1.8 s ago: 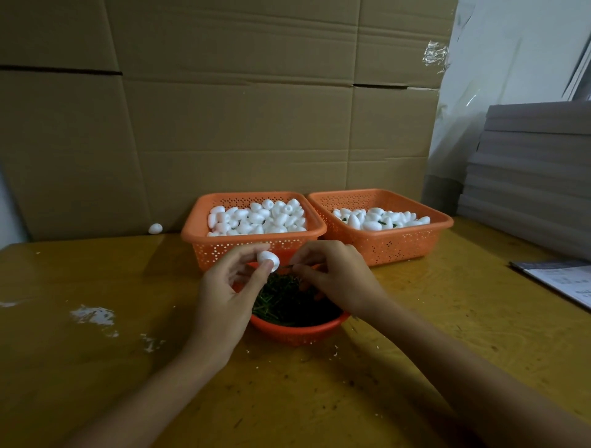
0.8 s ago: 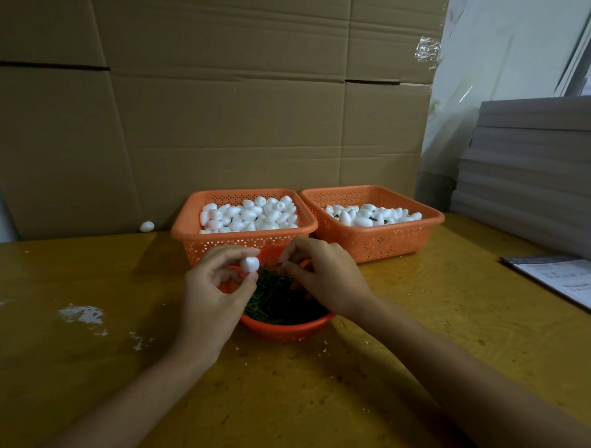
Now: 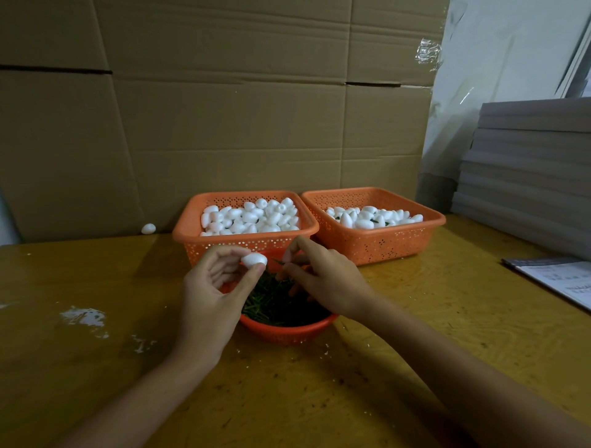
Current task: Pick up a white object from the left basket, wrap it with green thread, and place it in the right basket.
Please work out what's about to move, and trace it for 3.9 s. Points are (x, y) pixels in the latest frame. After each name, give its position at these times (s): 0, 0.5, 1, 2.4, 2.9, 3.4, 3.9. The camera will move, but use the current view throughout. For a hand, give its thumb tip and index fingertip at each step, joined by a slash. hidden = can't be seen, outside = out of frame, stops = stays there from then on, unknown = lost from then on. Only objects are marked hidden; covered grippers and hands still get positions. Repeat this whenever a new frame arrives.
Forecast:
white foam bud: (255, 260) (251, 258) (255, 262) (371, 208) stops
short green stem: (279, 262) (272, 270) (272, 267) (382, 212) hidden hidden hidden
left hand: (263, 266)/(251, 253) (258, 267)/(245, 252) (262, 272)/(248, 256) (313, 317)/(290, 325) (308, 323)/(296, 309) stops
right hand: (285, 264)/(287, 262) (285, 270)/(284, 267) (284, 267)/(284, 262) (388, 222)/(381, 216) (269, 270)/(275, 280) (271, 272)/(285, 297) (270, 272)/(282, 296)

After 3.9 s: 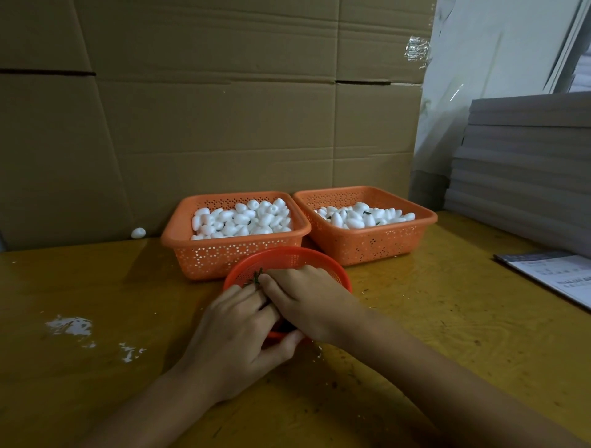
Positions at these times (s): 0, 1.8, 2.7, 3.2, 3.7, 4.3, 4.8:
white foam bud: hidden hidden hidden hidden hidden (235, 216) (256, 279)
left hand: (300, 327)/(291, 312) (248, 226)/(235, 235) (242, 244)/(239, 239) unknown
right hand: (261, 275)/(273, 299) (250, 313)/(255, 305) (253, 315)/(255, 309) (255, 315)/(255, 308) (262, 313)/(253, 300) (285, 282)/(284, 270) (294, 285)/(290, 276)

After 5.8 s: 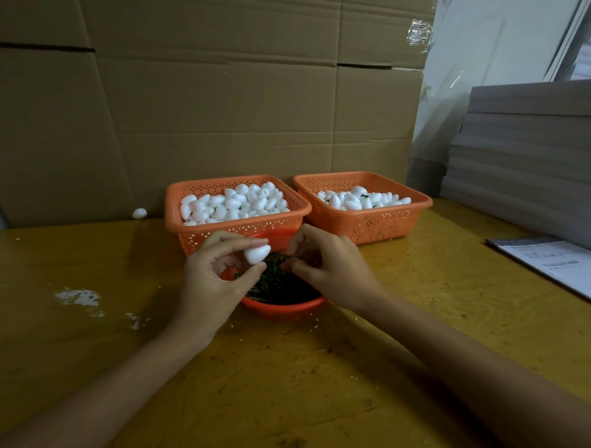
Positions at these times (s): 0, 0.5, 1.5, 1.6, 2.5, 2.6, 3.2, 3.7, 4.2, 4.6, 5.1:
white foam bud: (257, 253) (258, 250) (259, 255) (259, 255) (257, 246) (257, 246) (263, 251) (265, 254) (266, 256) (343, 190) (400, 189)
short green stem: (284, 259) (285, 258) (281, 261) (281, 260) (275, 249) (274, 249) (276, 255) (278, 256) (279, 258) (350, 200) (407, 198)
left hand: (264, 267)/(265, 240) (267, 260)/(261, 240) (265, 264)/(266, 245) (267, 263)/(265, 245) (263, 251)/(248, 240) (259, 252)/(248, 241) (268, 254)/(253, 245) (266, 262)/(256, 251) (269, 257)/(257, 252) (268, 262)/(281, 259) (289, 282)/(286, 304)
right hand: (292, 262)/(292, 252) (288, 264)/(295, 252) (288, 265)/(285, 260) (288, 265)/(285, 259) (289, 254)/(286, 247) (288, 254)/(286, 248) (284, 260)/(281, 251) (281, 259)/(295, 245) (281, 262)/(295, 248) (347, 204)/(352, 201) (409, 203)/(411, 194)

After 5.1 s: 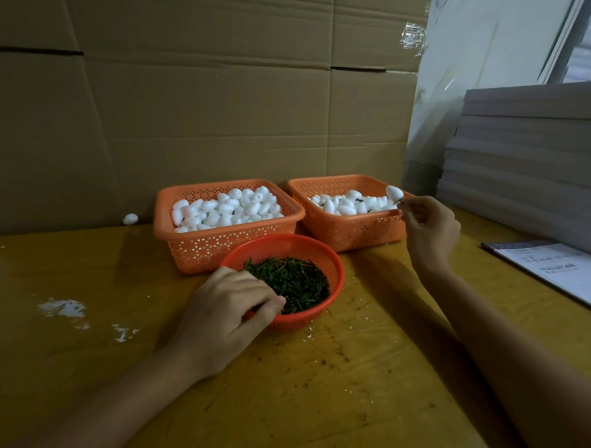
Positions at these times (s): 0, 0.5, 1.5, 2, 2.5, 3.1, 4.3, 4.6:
white foam bud: (394, 193) (371, 202) stops
white foam bud: hidden hidden hidden hidden hidden (208, 198) (254, 253) (254, 252)
short green stem: (402, 202) (381, 207) hidden hidden hidden hidden hidden hidden
left hand: (281, 291)/(278, 314) (279, 291)/(275, 314) (276, 288)/(266, 319) unknown
right hand: (405, 207)/(406, 198) (389, 209)/(381, 202) (275, 301)/(284, 309) (270, 310)/(280, 314) (270, 310)/(280, 314) (273, 281)/(282, 289) (295, 243)/(295, 262) (297, 243)/(300, 266)

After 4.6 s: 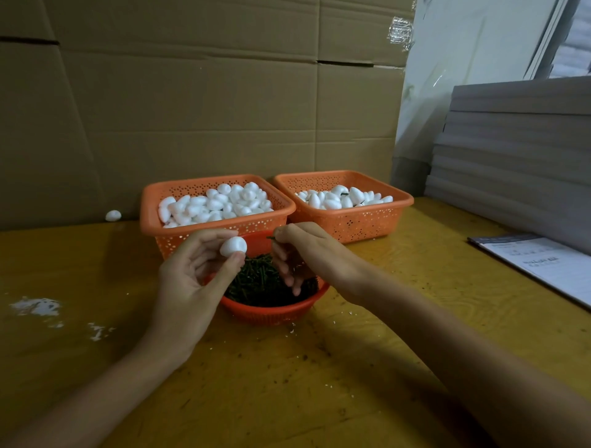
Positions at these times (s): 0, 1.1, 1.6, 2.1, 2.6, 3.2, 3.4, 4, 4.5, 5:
white foam bud: (234, 247) (237, 259) (237, 254) (229, 247) (241, 259) (316, 161) (340, 192) (369, 195) stops
short green stem: (272, 237) (270, 242) (261, 250) (253, 247) (256, 265) (324, 171) hidden hidden hidden hidden
left hand: (241, 257)/(237, 235) (248, 273)/(237, 240) (247, 267)/(234, 245) (224, 243)/(216, 241) (246, 262)/(235, 252) (266, 276)/(273, 269) (283, 293)/(278, 308) (237, 240)/(236, 235) (220, 234)/(230, 228) (236, 198)/(238, 189)
right hand: (279, 237)/(282, 260) (273, 250)/(266, 257) (265, 253)/(267, 248) (263, 251)/(266, 247) (260, 266)/(269, 256) (320, 172)/(327, 174) (346, 177)/(344, 175) (252, 297)/(243, 275) (257, 302)/(247, 284) (258, 293)/(254, 281)

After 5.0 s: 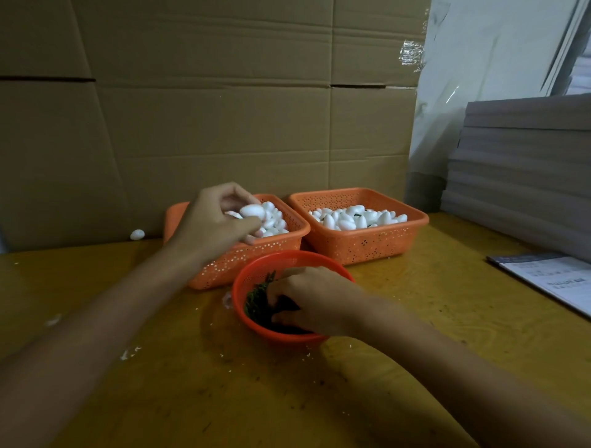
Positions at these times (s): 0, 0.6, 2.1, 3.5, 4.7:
white foam bud: (252, 212) (268, 294) (261, 293) (238, 269) (249, 279)
left hand: (254, 222)/(256, 214) (270, 309)/(276, 282) (273, 306)/(274, 284) (240, 270)/(235, 261) (255, 283)/(245, 272)
right hand: (275, 315)/(271, 303) (284, 293)/(275, 274) (278, 283)/(277, 284) (278, 276)/(285, 262) (270, 280)/(287, 269)

